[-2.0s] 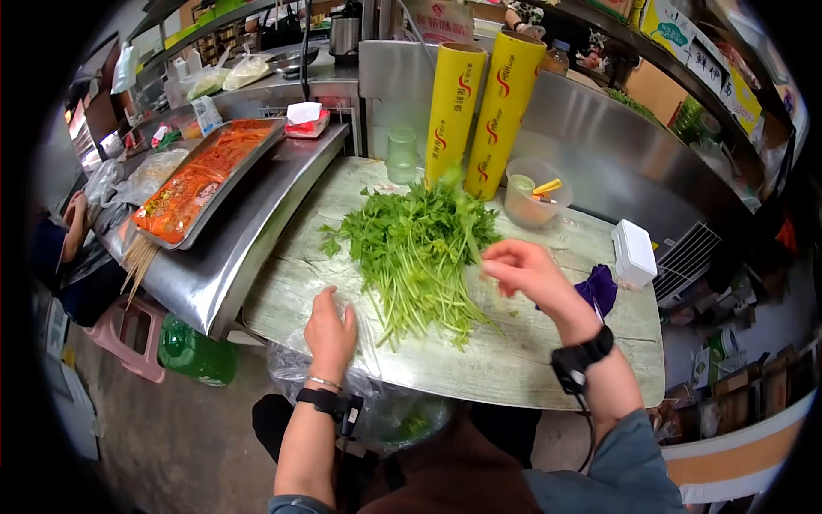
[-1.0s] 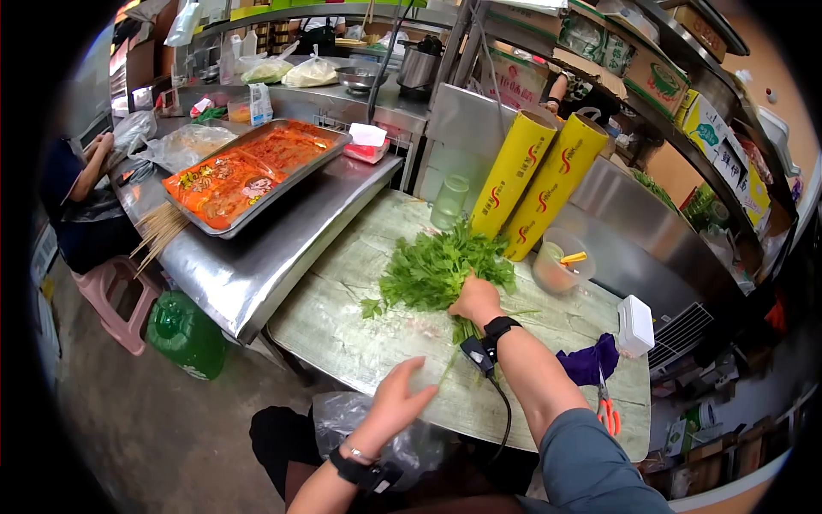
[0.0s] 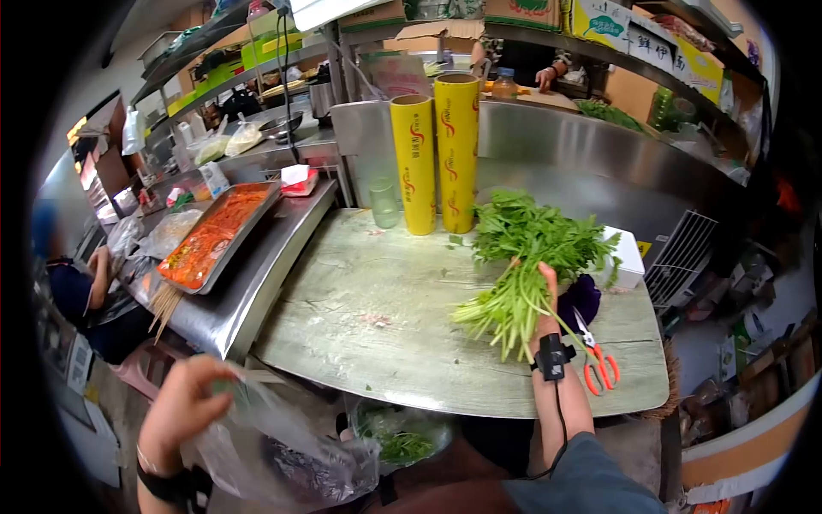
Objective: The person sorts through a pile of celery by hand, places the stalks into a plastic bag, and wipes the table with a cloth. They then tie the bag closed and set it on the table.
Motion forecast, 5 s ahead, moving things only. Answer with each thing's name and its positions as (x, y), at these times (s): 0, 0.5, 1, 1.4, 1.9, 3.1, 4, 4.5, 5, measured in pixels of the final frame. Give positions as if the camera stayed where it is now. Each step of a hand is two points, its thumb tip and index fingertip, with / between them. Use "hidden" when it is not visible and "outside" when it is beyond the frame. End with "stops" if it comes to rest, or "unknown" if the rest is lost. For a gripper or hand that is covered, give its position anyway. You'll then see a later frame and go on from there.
bunch of celery: (533, 263) (573, 251) (521, 248) (361, 318) (346, 381) (303, 484) (270, 472) (266, 476) (340, 476)
clear plastic bag: (283, 450) (312, 268) (389, 303) (437, 310) (363, 320) (297, 471) (284, 484) (289, 482) (294, 461)
left hand: (223, 405)/(235, 379) (271, 232)/(267, 166) (359, 323)/(341, 229) (302, 338)/(287, 274) (251, 335)/(253, 298) (165, 513)/(158, 492) (153, 487)/(157, 488) (152, 496)/(151, 486) (320, 454)/(315, 440)
right hand: (544, 263)/(523, 257) (591, 253)/(568, 247) (522, 243)/(496, 236) (409, 347)/(397, 329) (389, 362)/(367, 359) (349, 484)/(307, 462) (360, 416)/(355, 405) (350, 451)/(312, 394) (330, 472)/(312, 453)

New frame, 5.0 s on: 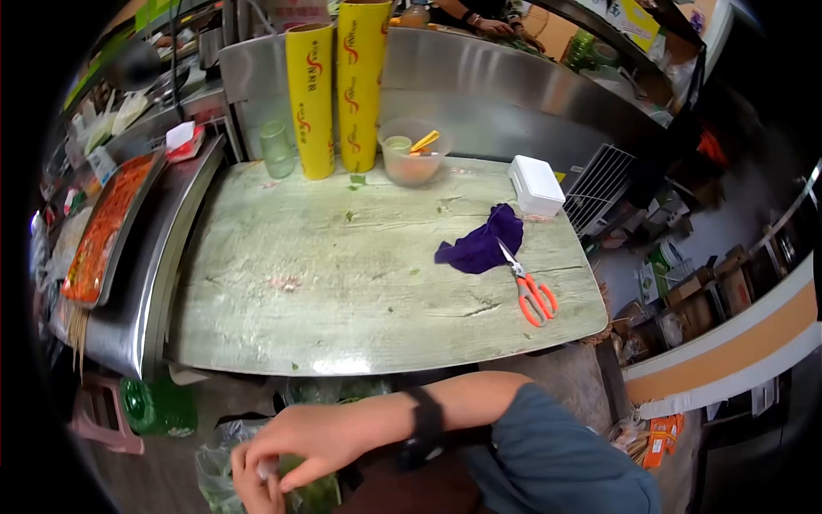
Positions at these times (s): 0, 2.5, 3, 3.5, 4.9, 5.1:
bunch of celery: (306, 491) (292, 447) (290, 453) (278, 442) (285, 477) (286, 487)
clear plastic bag: (250, 475) (274, 443) (264, 453) (255, 443) (267, 477) (270, 488)
purple cloth: (483, 244) (390, 272) (423, 220) (345, 206) (326, 302) (312, 349)
left hand: (272, 462)/(261, 446) (261, 462)/(250, 453) (258, 462)/(254, 455) (254, 461)/(249, 455) (252, 465)/(257, 467) (252, 472)/(256, 471)
right hand: (293, 489)/(264, 472) (403, 281)/(396, 259) (424, 231)/(427, 210) (352, 208)/(340, 197) (338, 313)/(311, 295) (327, 362)/(295, 348)

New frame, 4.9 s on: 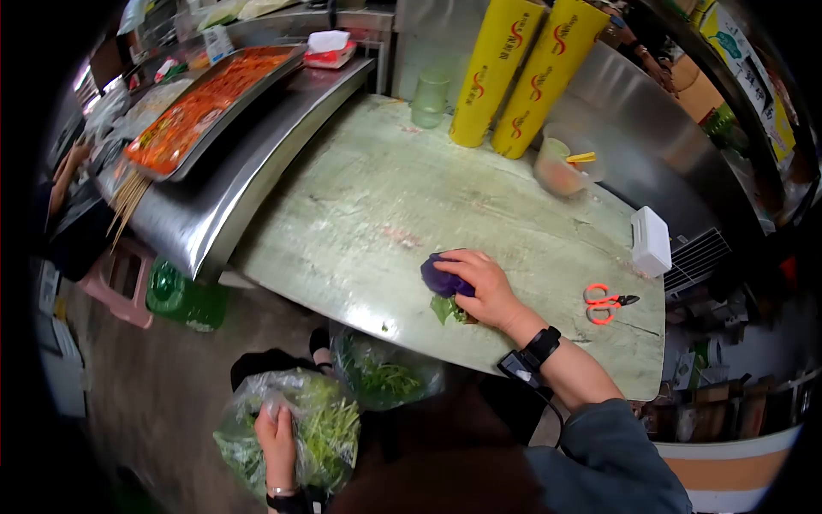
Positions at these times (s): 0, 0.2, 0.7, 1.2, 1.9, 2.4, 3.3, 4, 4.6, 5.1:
bunch of celery: (315, 430) (311, 439) (308, 442) (317, 426) (317, 422) (317, 437) (298, 386) (310, 437) (304, 416) (301, 412)
clear plastic bag: (295, 424) (291, 435) (287, 442) (301, 421) (302, 415) (293, 431) (286, 383) (286, 434) (273, 406) (277, 406)
purple cloth: (443, 275) (409, 321) (385, 362) (634, 343) (505, 342) (381, 395) (437, 136) (380, 363) (427, 179) (263, 259)
right hand: (458, 294)/(440, 265) (429, 340)/(404, 315) (407, 374)/(379, 353) (630, 354)/(641, 329) (503, 367)/(512, 332) (394, 407)/(373, 392) (443, 146)/(442, 132) (399, 372)/(373, 357) (432, 186)/(435, 161) (279, 266)/(257, 253)

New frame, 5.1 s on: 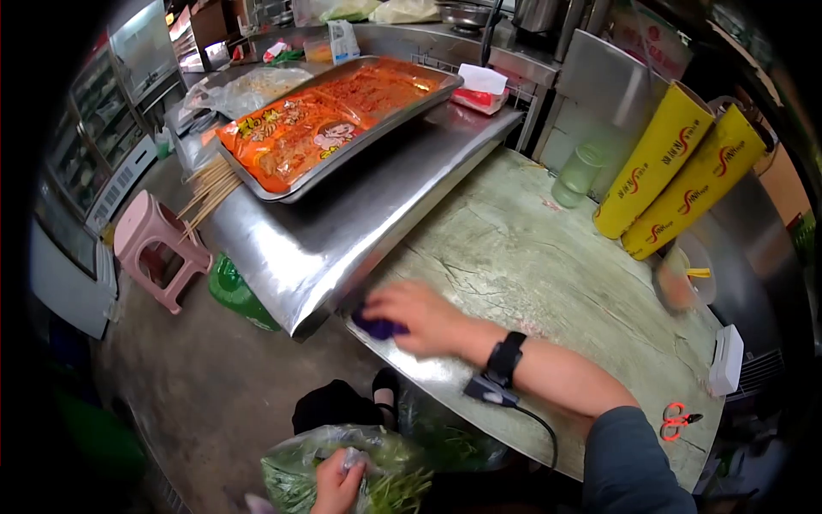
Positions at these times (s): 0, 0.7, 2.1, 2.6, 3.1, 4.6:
bunch of celery: (372, 478) (380, 491) hidden (418, 480) (406, 493) (395, 503)
clear plastic bag: (347, 465) (354, 478) hidden (405, 471) (393, 485) (378, 494)
purple cloth: (378, 323) (627, 337) hidden (665, 382) outside outside
right hand: (394, 334)/(372, 315) (612, 338)/(614, 311) unknown

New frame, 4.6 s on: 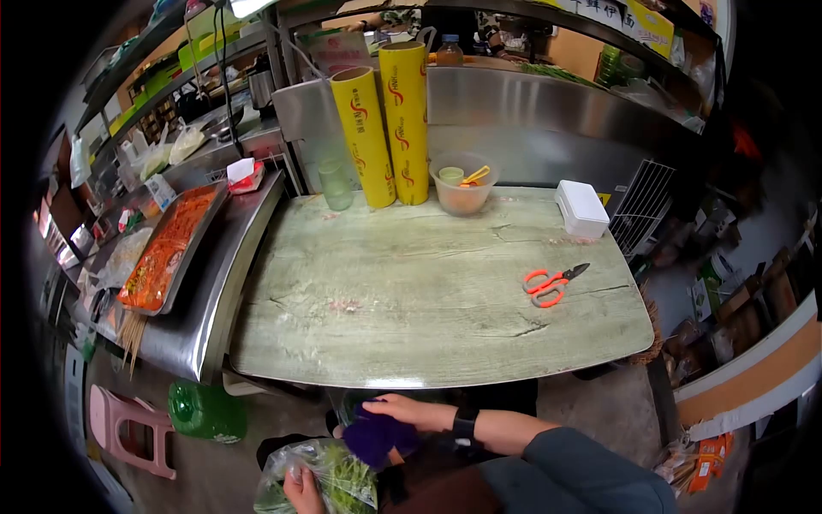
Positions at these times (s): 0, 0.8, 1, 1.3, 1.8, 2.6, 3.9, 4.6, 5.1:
bunch of celery: (337, 478) (342, 461) (345, 462) (345, 458) (345, 451) (334, 482) (260, 476) (245, 416) (266, 497)
clear plastic bag: (319, 475) (325, 456) (330, 456) (331, 452) (332, 447) (314, 482) (245, 470) (232, 419) (263, 488)
purple cloth: (376, 434) (560, 388) (620, 320) (606, 292) (589, 263) (593, 294) stops
orange-handled scissors: (552, 284) (552, 284) (552, 284) (560, 280) (570, 276) (570, 290) stops
right hand: (364, 410)/(365, 423) (594, 359)/(570, 339) (646, 284)/(634, 273) unknown

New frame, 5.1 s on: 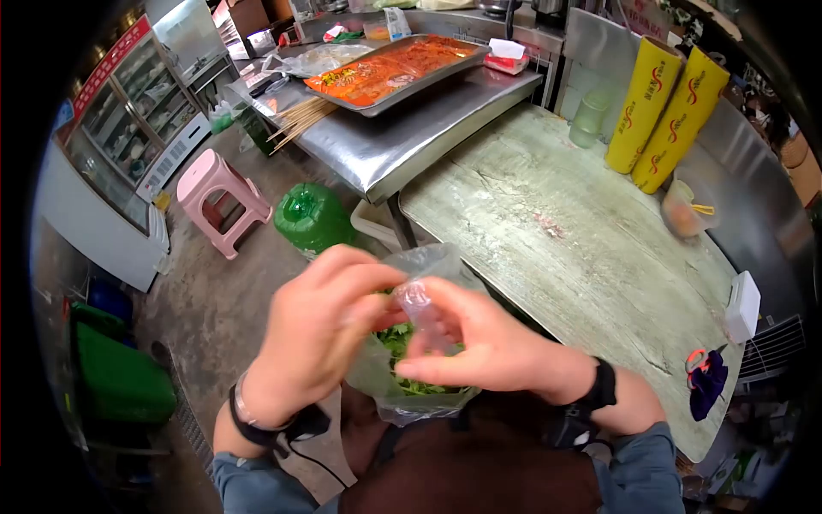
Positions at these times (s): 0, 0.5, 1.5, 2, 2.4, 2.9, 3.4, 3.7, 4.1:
bunch of celery: (405, 360) (459, 397) (463, 419) (469, 406) (565, 372) (614, 273) (634, 259) (661, 253) (647, 250)
clear plastic bag: (411, 347) (432, 381) (458, 406) (469, 391) (566, 348) (612, 266) (634, 257) (664, 257) (653, 257)
left hand: (381, 297)/(388, 282) (458, 373)/(445, 289) (422, 368)/(446, 377) (438, 386)/(447, 379) (571, 226)/(602, 203) (626, 252)/(645, 239) (587, 231)/(579, 253) (611, 287)/(623, 271) (624, 283)/(623, 274)
right hand: (405, 367)/(391, 305) (464, 350)/(458, 315) (463, 402)/(461, 373) (469, 393)/(447, 341) (613, 242)/(600, 218) (655, 259)/(657, 247) (686, 274)/(687, 263) (637, 290)/(643, 272) (647, 293)/(657, 288)

